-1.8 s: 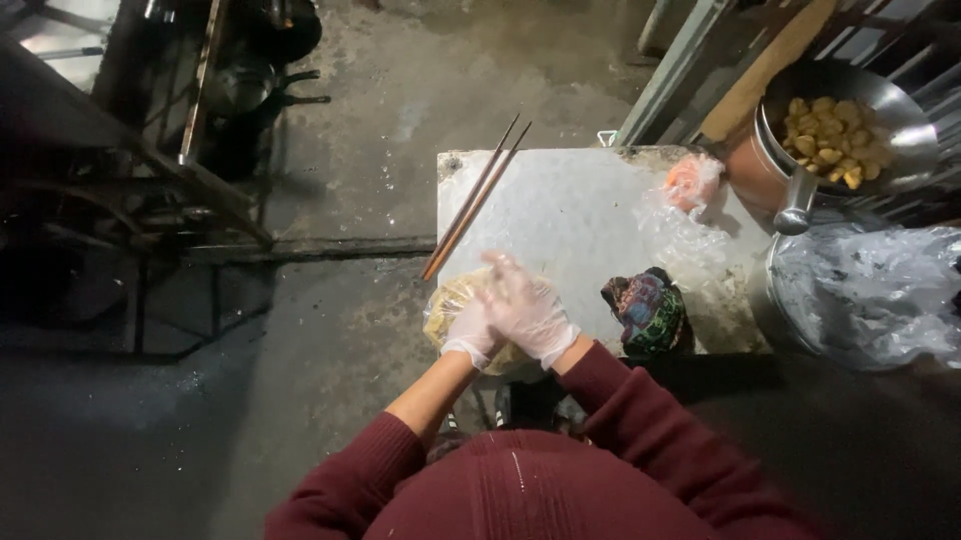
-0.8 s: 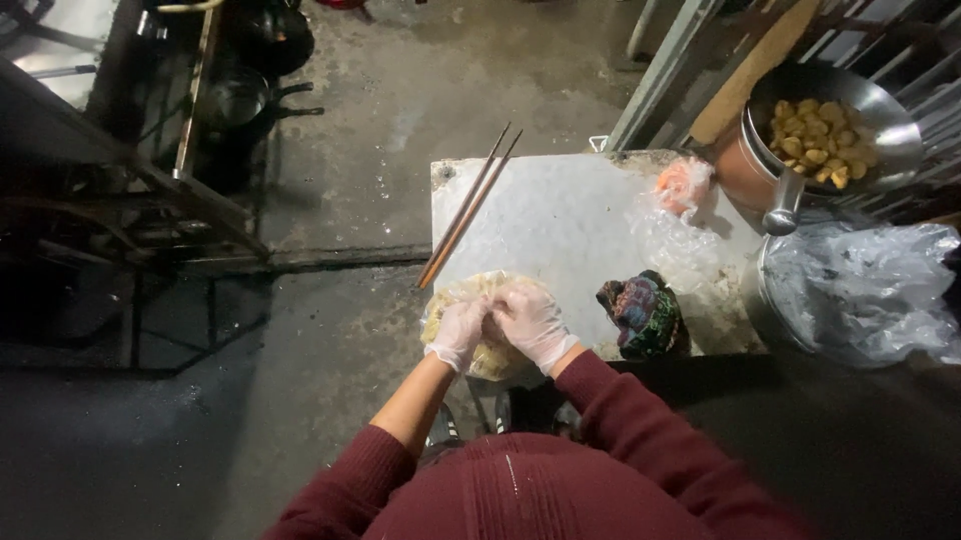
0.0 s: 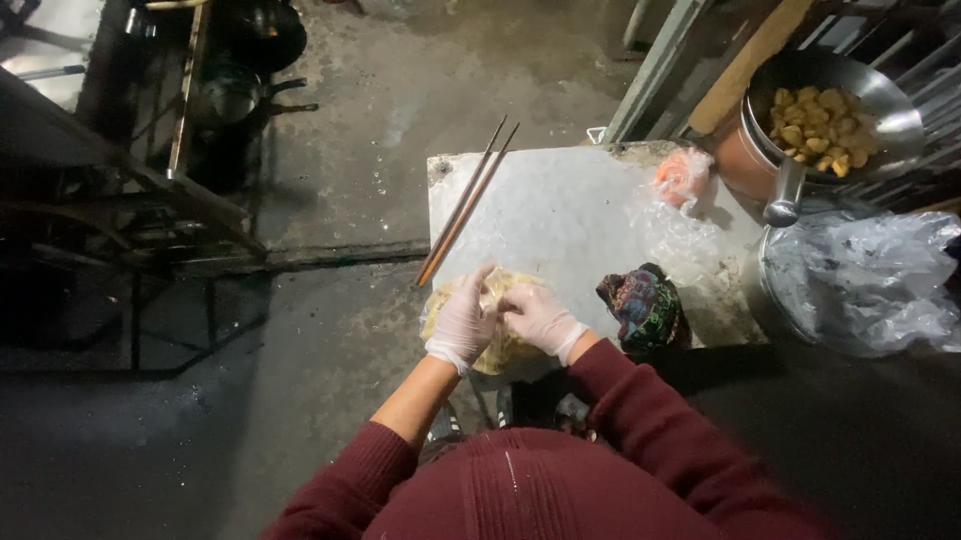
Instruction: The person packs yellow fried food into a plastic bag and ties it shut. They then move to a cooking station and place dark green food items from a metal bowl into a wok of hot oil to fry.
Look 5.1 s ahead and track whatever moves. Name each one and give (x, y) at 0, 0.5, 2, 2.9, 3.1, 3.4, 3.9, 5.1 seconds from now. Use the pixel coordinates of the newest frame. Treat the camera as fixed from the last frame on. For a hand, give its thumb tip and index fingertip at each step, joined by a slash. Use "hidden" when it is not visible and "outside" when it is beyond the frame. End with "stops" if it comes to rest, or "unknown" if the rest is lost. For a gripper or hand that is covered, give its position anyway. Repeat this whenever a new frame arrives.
plastic bag of yellow fried food: (486, 320) (484, 315) (497, 319) (611, 166) stops
small clear plastic bag: (679, 240) (679, 240) (679, 240) (689, 272) (690, 290) (662, 326) (599, 408) (534, 426)
left hand: (490, 308)/(491, 268) (500, 316)/(488, 323) (506, 301)/(494, 292) (680, 182)/(674, 152) (678, 261)/(687, 196) (645, 271)/(646, 262) (576, 434)/(580, 434) (528, 427)/(529, 424)
right hand: (502, 317)/(499, 308) (502, 307)/(501, 314) (610, 184)/(608, 188) (730, 301)/(740, 303) (738, 323)/(746, 325) (791, 353)/(796, 362) (591, 411)/(596, 397) (613, 416)/(608, 423)

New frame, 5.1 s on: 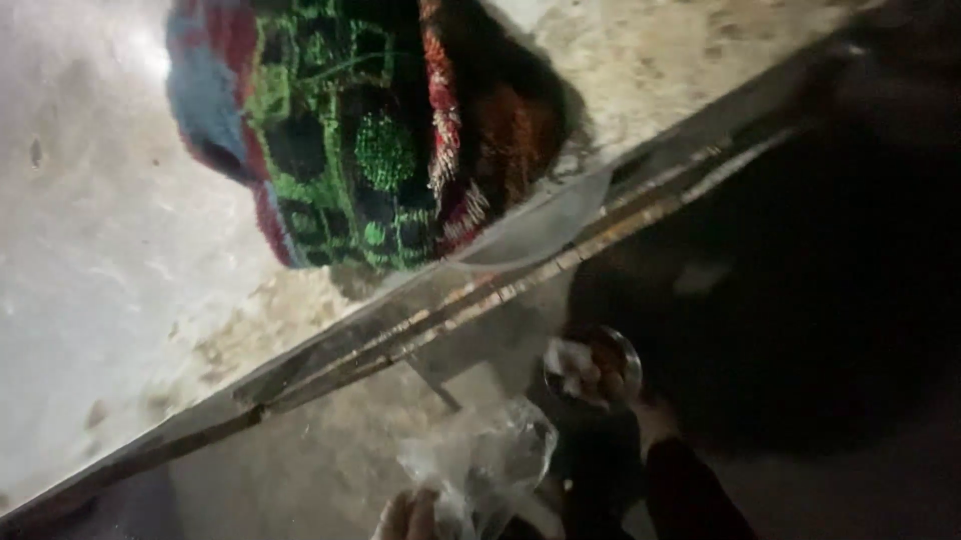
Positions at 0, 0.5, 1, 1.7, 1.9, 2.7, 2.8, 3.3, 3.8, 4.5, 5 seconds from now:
small clear plastic bag: (480, 465) (451, 461) hidden hidden outside outside outside outside hidden hidden hidden
small steel bowl: (592, 370) (593, 374) (499, 445) hidden hidden hidden hidden hidden hidden hidden hidden
pile of eggshells and scraps: (586, 370) (584, 367) (491, 442) hidden hidden hidden hidden hidden hidden hidden hidden
left hand: (435, 503)/(438, 494) (415, 494)/(416, 498) unknown
right hand: (621, 386)/(622, 394) (688, 400)/(699, 419) unknown

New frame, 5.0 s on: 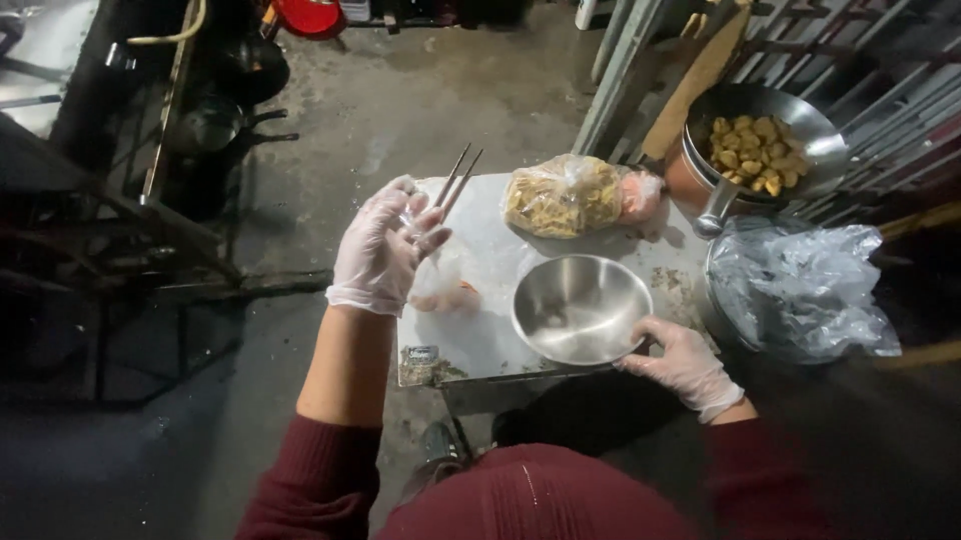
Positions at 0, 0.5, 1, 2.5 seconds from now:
small clear plastic bag: (443, 285) (450, 278) (450, 318) (129, 431)
small steel bowl: (583, 309) (647, 239) (650, 243) (431, 224)
pile of eggshells and scraps: (447, 299) (465, 280) (469, 328) (127, 433)
left hand: (408, 192)/(403, 178) (405, 189)/(404, 170) (353, 264)/(353, 216) (71, 427)/(93, 423)
right hand: (622, 365)/(629, 341) (628, 289)/(644, 286) (636, 301)/(651, 291) (436, 286)/(433, 288)

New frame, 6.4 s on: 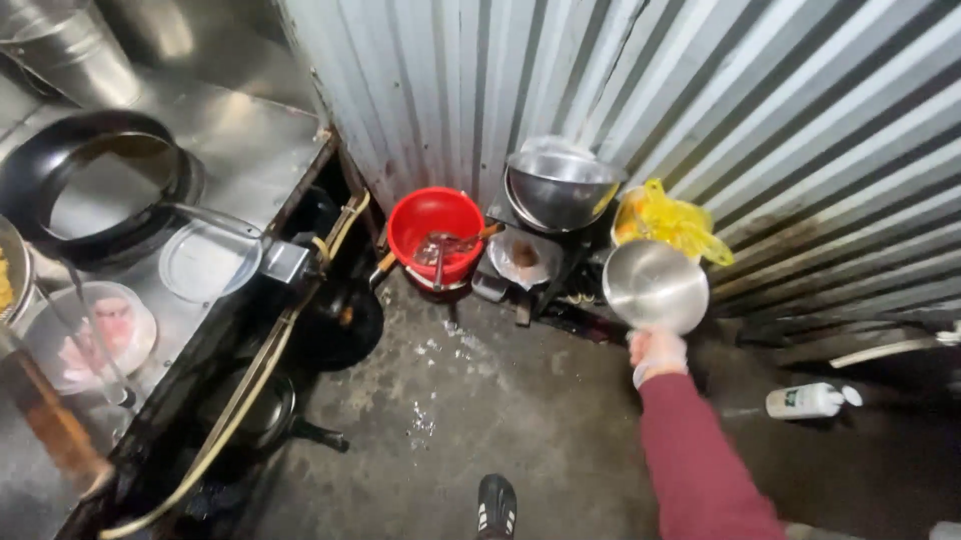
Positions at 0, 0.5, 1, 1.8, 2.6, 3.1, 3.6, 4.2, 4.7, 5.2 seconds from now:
small steel bowl: (655, 287) (654, 230) hidden hidden hidden hidden hidden hidden hidden hidden
right hand: (647, 327)/(640, 331) (635, 256)/(627, 266) outside/(413, 518) outside unknown

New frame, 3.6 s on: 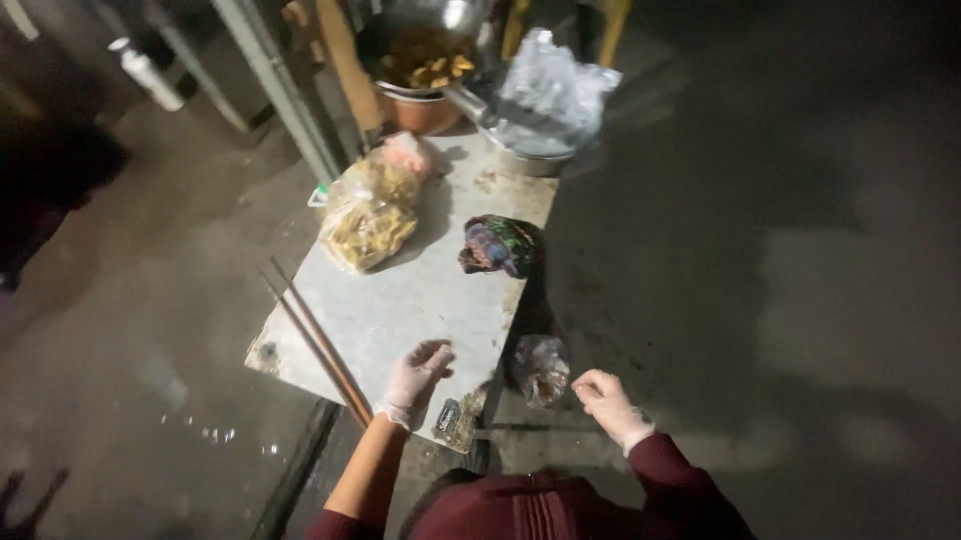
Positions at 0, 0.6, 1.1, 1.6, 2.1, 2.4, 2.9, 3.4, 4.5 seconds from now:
plastic bag of yellow fried food: (369, 213) (369, 213) (376, 202) (382, 192) (475, 201) (499, 163) (514, 158) stops
multicolored patterned cloth: (500, 246) (500, 246) (500, 246) (497, 192) (517, 180) stops
left hand: (452, 350)/(453, 343) (522, 290)/(516, 289) (429, 200)/(406, 200) (392, 181)/(383, 184) (474, 187)/(474, 202) (516, 147)/(491, 161) (568, 124)/(573, 139) (576, 120)/(574, 136) (623, 107)/(621, 112)
right hand: (579, 388)/(574, 390) (668, 293)/(665, 299) (600, 250)/(593, 253) (509, 216)/(500, 211) (589, 135)/(574, 137) (624, 50)/(623, 32) (609, 44)/(616, 49) (595, 8)/(603, 9) (592, 40)/(595, 42)

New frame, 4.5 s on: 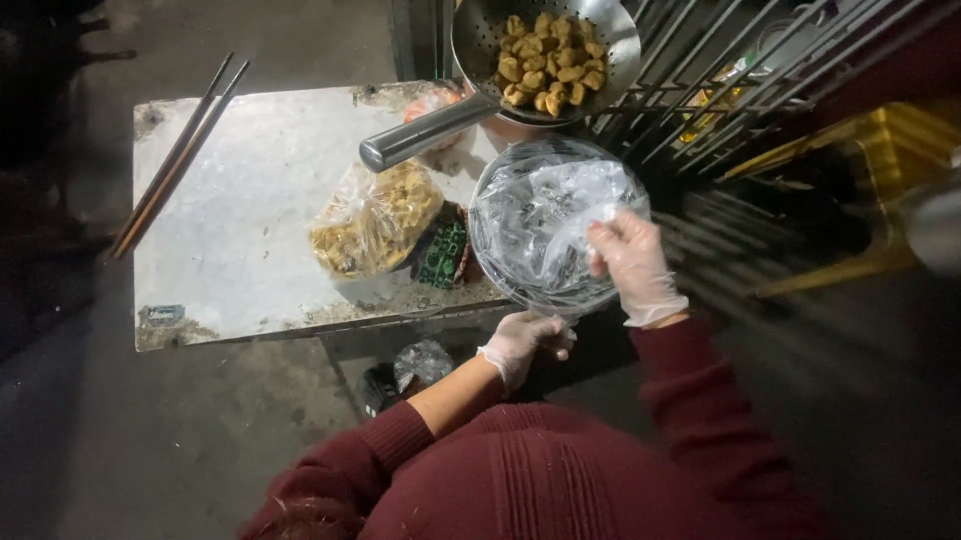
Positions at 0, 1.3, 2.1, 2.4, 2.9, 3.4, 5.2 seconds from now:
large metal bowl of dark green food: (557, 228) (557, 228) (557, 228) (557, 228) (557, 228) (557, 228) (517, 273)
large translucent plastic cover: (562, 222) (558, 220) (557, 219) (557, 218) (556, 214) (539, 191) (518, 172)
left hand: (566, 322)/(565, 323) (467, 254)/(490, 275) (535, 310)/(532, 307) (540, 313)/(537, 309) (552, 268)/(563, 257) (520, 240)/(506, 226) (338, 243)/(360, 246)
right hand: (587, 225)/(589, 231) (548, 306)/(554, 313) (547, 308)/(552, 311) (550, 310)/(554, 310) (588, 272)/(586, 271) (557, 162)/(565, 164) (598, 274)/(604, 263)

